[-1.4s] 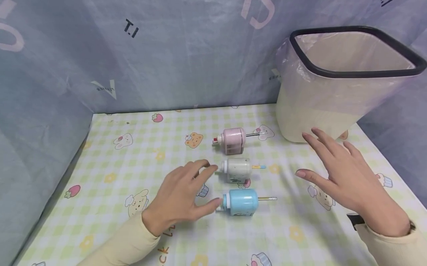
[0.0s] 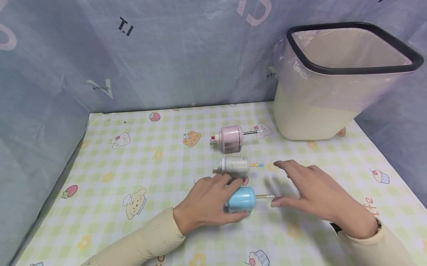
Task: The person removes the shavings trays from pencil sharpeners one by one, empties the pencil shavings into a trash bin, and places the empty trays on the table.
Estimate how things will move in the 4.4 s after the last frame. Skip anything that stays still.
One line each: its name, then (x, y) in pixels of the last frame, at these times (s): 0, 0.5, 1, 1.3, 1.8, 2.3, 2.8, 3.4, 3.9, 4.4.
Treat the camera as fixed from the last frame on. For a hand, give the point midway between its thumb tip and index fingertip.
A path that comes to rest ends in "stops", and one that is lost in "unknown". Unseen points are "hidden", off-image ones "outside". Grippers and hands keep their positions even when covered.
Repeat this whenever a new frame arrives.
right hand: (274, 183) (267, 192) (265, 196) (264, 198) (263, 201) (262, 201) (262, 202) (260, 206) (259, 205) (259, 202)

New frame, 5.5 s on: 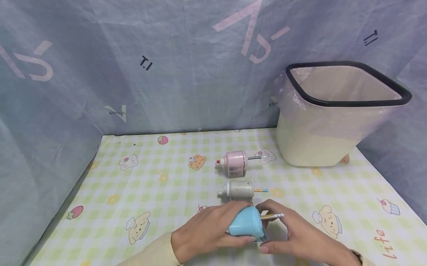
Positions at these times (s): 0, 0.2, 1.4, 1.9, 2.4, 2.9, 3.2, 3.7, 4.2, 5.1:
blue pencil sharpener with pencil: (246, 223) (245, 223) (247, 227) (247, 228) (246, 230) (247, 231) (246, 232) stops
left hand: (253, 225) (253, 225) (253, 228) (251, 229) (251, 231) (251, 232) (251, 233) (251, 235) stops
right hand: (256, 229) (254, 228) (255, 232) (255, 233) (255, 234) (256, 235) (256, 235) (255, 236) stops

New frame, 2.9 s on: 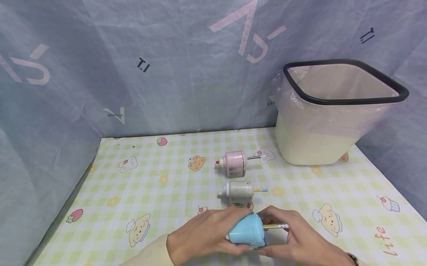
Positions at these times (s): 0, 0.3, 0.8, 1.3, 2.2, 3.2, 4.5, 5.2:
blue pencil sharpener with pencil: (247, 231) (246, 232) (245, 233) (245, 233) (245, 235) (244, 235) (241, 237) (230, 231)
translucent blue shavings tray: (258, 247) (257, 248) (257, 249) (257, 249) (257, 250) (257, 250) (257, 249) (266, 238)
left hand: (251, 232) (251, 233) (251, 235) (251, 235) (251, 237) (250, 238) (248, 240) (235, 233)
right hand: (256, 234) (256, 235) (255, 235) (256, 236) (256, 239) (256, 240) (256, 242) (271, 241)

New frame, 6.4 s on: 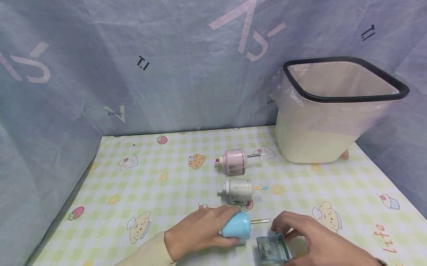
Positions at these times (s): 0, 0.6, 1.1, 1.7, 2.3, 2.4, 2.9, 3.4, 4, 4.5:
blue pencil sharpener with pencil: (236, 227) (241, 231) (244, 230) (245, 230) stops
translucent blue shavings tray: (274, 250) (274, 253) (276, 255) (275, 253) (280, 248) (281, 246) (288, 222) (291, 202) (287, 191) (286, 184)
left hand: (241, 230) (246, 234) (249, 233) stops
right hand: (277, 247) (280, 251) (281, 253) (284, 253) (289, 248) (290, 246) (297, 222) (300, 204) (296, 194) (295, 186)

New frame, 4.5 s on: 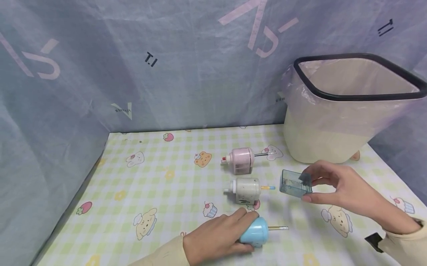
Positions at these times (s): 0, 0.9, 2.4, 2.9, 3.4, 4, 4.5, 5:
translucent blue shavings tray: (296, 185) (297, 168) (314, 133) (322, 125) (329, 115) (338, 104) (344, 89) (348, 74)
right hand: (304, 187) (306, 172) (326, 137) (336, 128) (342, 117) (351, 103) (358, 88) (366, 73)

